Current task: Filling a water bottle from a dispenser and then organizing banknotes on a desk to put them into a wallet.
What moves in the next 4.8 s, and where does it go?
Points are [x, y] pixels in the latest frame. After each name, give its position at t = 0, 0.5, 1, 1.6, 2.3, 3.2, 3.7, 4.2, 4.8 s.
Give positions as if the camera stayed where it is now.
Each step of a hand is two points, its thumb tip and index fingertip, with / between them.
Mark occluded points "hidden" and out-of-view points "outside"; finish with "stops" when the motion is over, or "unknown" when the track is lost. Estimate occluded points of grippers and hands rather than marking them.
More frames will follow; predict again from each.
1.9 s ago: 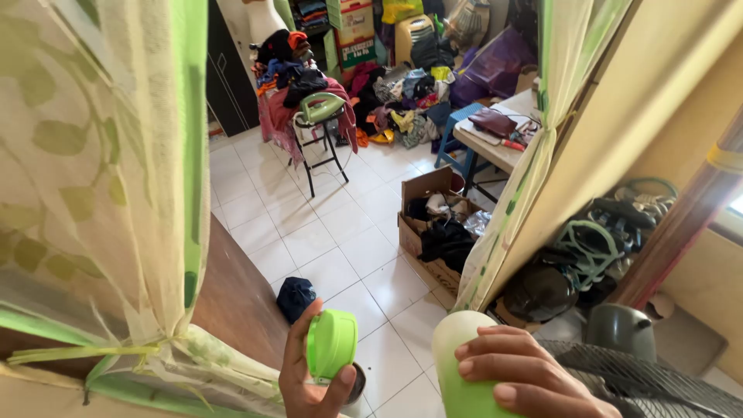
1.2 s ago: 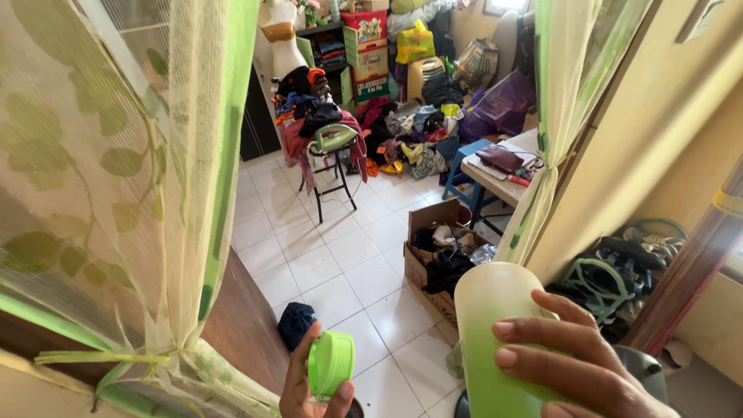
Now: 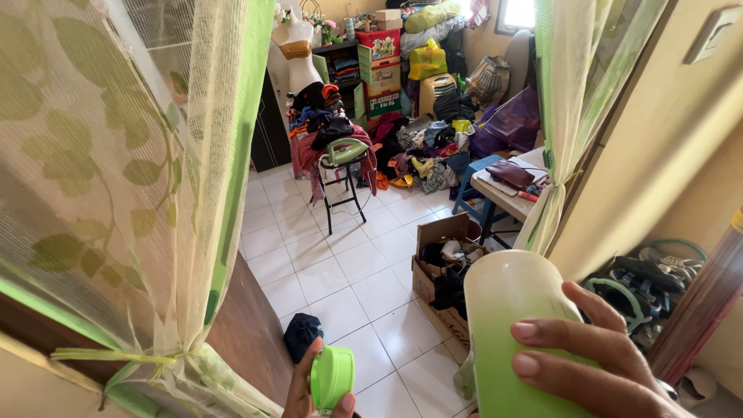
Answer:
green water bottle: [525, 337] [533, 335] [532, 332] [534, 327] [500, 340] outside outside hidden hidden
green bottle lid: [332, 376] [336, 376] [337, 376] [336, 374] [341, 376] outside hidden hidden hidden
left hand: [349, 391]/[318, 348] [353, 390]/[323, 348] [354, 391]/[323, 348] [354, 389]/[323, 347] [357, 394]/[326, 349] outside/[286, 390] unknown
right hand: [515, 403]/[533, 348] [522, 399]/[539, 349] [527, 401]/[541, 349] [523, 397]/[543, 343] [540, 405]/[524, 365] outside/[302, 398] unknown

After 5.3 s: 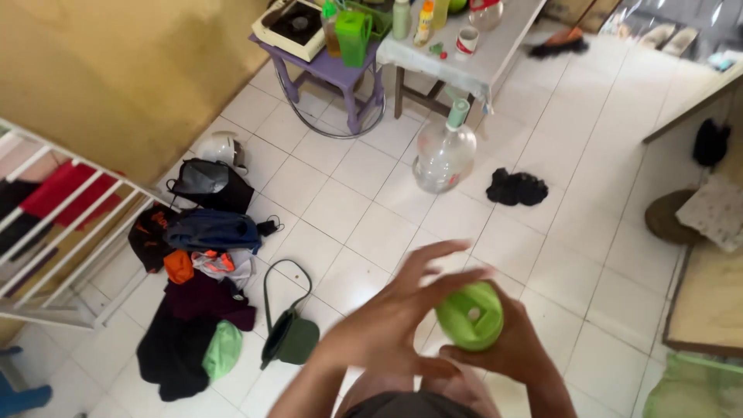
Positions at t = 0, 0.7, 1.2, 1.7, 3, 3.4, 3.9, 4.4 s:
green water bottle: [474, 330] [478, 75] [490, 77] [467, 121] [457, 161] [462, 144] stops
green bottle lid: [469, 311] outside [455, 9] [446, 36] stops
left hand: [453, 357]/[465, 254] [479, 19]/[455, 19] [461, 24]/[448, 13] [446, 51]/[440, 36] [445, 127]/[439, 111] [459, 117]/[464, 114] [463, 120]/[463, 113] [464, 121]/[465, 111]
right hand: [444, 351]/[457, 288] [458, 85]/[487, 63] [472, 78]/[499, 70] [453, 119]/[479, 119] [446, 158]/[466, 159] [452, 141]/[470, 141] [450, 145]/[471, 143] [451, 148]/[472, 145]

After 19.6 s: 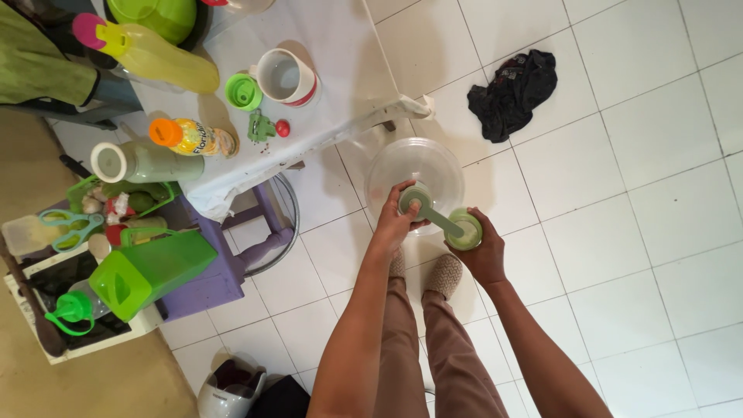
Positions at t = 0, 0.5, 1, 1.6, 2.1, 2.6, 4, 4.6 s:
green water bottle: [463, 230] [462, 232] [475, 243] [507, 350] outside hidden outside outside
green bottle lid: [244, 91] [244, 91] [244, 82] [221, 107] hidden hidden hidden hidden
left hand: [419, 203]/[417, 183] [418, 199]/[404, 173] [267, 106]/[224, 62] [250, 120]/[202, 77] unknown
right hand: [445, 242]/[470, 209] [444, 243]/[467, 211] [452, 249]/[483, 227] [480, 347]/[531, 331] outside unknown

